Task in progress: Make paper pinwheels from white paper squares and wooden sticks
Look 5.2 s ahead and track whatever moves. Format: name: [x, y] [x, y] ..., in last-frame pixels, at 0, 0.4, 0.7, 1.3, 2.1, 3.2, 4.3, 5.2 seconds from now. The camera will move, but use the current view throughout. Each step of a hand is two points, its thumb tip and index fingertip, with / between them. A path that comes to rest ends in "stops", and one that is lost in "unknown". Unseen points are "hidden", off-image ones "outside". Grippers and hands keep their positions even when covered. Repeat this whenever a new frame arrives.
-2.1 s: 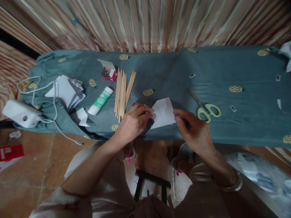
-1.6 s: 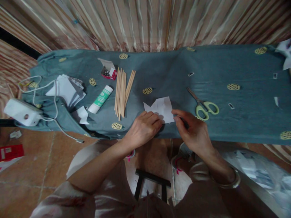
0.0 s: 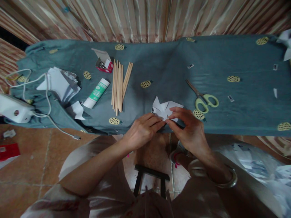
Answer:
left hand: [160, 128]/[165, 124] [160, 127]/[164, 123] [160, 128]/[166, 123] [160, 126]/[164, 123] [160, 125]/[165, 123] [153, 114]/[154, 114] [160, 126]/[159, 126] [161, 128]/[166, 125]
right hand: [169, 120]/[169, 120] [168, 120]/[168, 121] [168, 120]/[166, 120] [167, 119]/[165, 119] [168, 120]/[162, 117] [177, 115]/[170, 107] [171, 121]/[170, 120] [169, 118]/[168, 118]

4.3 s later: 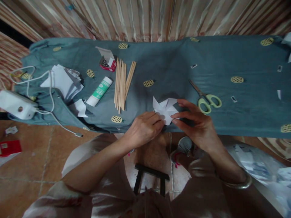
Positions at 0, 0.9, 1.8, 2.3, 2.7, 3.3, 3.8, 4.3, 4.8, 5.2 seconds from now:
left hand: [163, 125]/[162, 125] [164, 127]/[168, 124] stops
right hand: [174, 120]/[172, 119] [171, 117]/[170, 117] [171, 118]/[169, 118] [171, 118]/[166, 115] [170, 119]/[161, 113] [172, 122]/[161, 112] [179, 120]/[167, 112] [178, 118]/[167, 113] [171, 121]/[161, 114] [175, 120]/[165, 113]

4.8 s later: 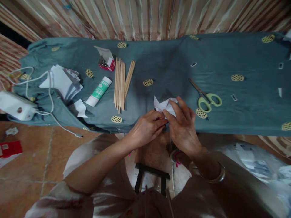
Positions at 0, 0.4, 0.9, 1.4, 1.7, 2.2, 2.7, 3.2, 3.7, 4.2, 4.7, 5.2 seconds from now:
white paper pinwheel head: [165, 108] [165, 108] [164, 108] [163, 106] [166, 105] [166, 107] [164, 108] [166, 108] [164, 108] [166, 108] [167, 104] [158, 103]
left hand: [164, 126]/[167, 125] [164, 126]/[168, 124] [164, 125]/[168, 124] [163, 124]/[168, 123] [165, 122]/[168, 122] [164, 123]/[168, 122] [163, 125]/[168, 123] [163, 125]/[168, 122] [163, 126]/[168, 124] [162, 126]/[168, 123] [157, 110]/[149, 88] [162, 108]/[157, 106]
right hand: [171, 120]/[161, 113] [175, 119]/[165, 112] [173, 118]/[163, 112] [170, 118]/[162, 110] [172, 118]/[165, 111] [173, 118]/[163, 112] [173, 120]/[163, 112] [176, 118]/[165, 112] [173, 119]/[163, 112] [173, 113]/[177, 98] [178, 106]/[188, 86] [169, 105]/[178, 85]

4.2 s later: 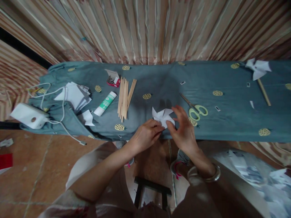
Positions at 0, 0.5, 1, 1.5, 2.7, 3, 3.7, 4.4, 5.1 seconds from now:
white paper pinwheel head: [163, 117] [163, 114] [156, 113] [145, 107] [64, 92] [60, 90] [68, 87] stops
left hand: [160, 133]/[165, 130] [155, 118]/[148, 101] [159, 116]/[155, 115] [147, 108]/[145, 107] [65, 91]/[68, 91] [61, 90]/[66, 92] [69, 88]/[74, 89] [71, 88]/[75, 88] [73, 87]/[76, 89]
right hand: [169, 121]/[171, 109] [172, 116]/[179, 100] [165, 115]/[171, 99] [161, 114]/[167, 99] [122, 92]/[119, 93] [108, 80]/[109, 82] [106, 80]/[109, 81] [107, 81]/[108, 80] [108, 78]/[108, 81]

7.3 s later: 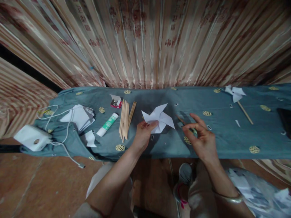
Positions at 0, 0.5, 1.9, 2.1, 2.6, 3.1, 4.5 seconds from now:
white paper pinwheel head: [158, 120] [168, 124] [168, 125] [168, 125] [168, 125] [168, 125] [170, 129]
small metal thumbtack: [182, 128] [170, 128] [170, 129] [170, 129] [169, 128] [170, 129] [171, 130]
left hand: [160, 122]/[159, 119] [173, 127]/[169, 127] [172, 129]/[168, 129] [172, 128]/[168, 129] [172, 129]/[168, 129] [172, 128]/[169, 129] [174, 131]/[170, 131]
right hand: [183, 128]/[182, 130] [174, 130]/[172, 132] [172, 131]/[172, 132] [172, 131]/[172, 132] [172, 131]/[172, 132] [172, 131]/[172, 133] [173, 129]/[172, 128]

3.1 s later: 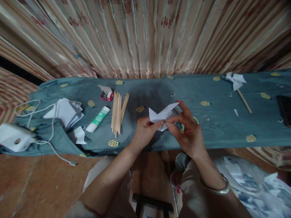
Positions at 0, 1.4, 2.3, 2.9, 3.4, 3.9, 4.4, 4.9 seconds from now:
white paper pinwheel head: [163, 118] [165, 122] [165, 126] stops
left hand: [168, 121]/[164, 122] [170, 124]/[165, 124] [169, 128]/[165, 128] [169, 126]/[165, 124] [170, 124]/[166, 125] [170, 125]/[166, 126] [171, 128]/[165, 127] [169, 126]/[165, 124]

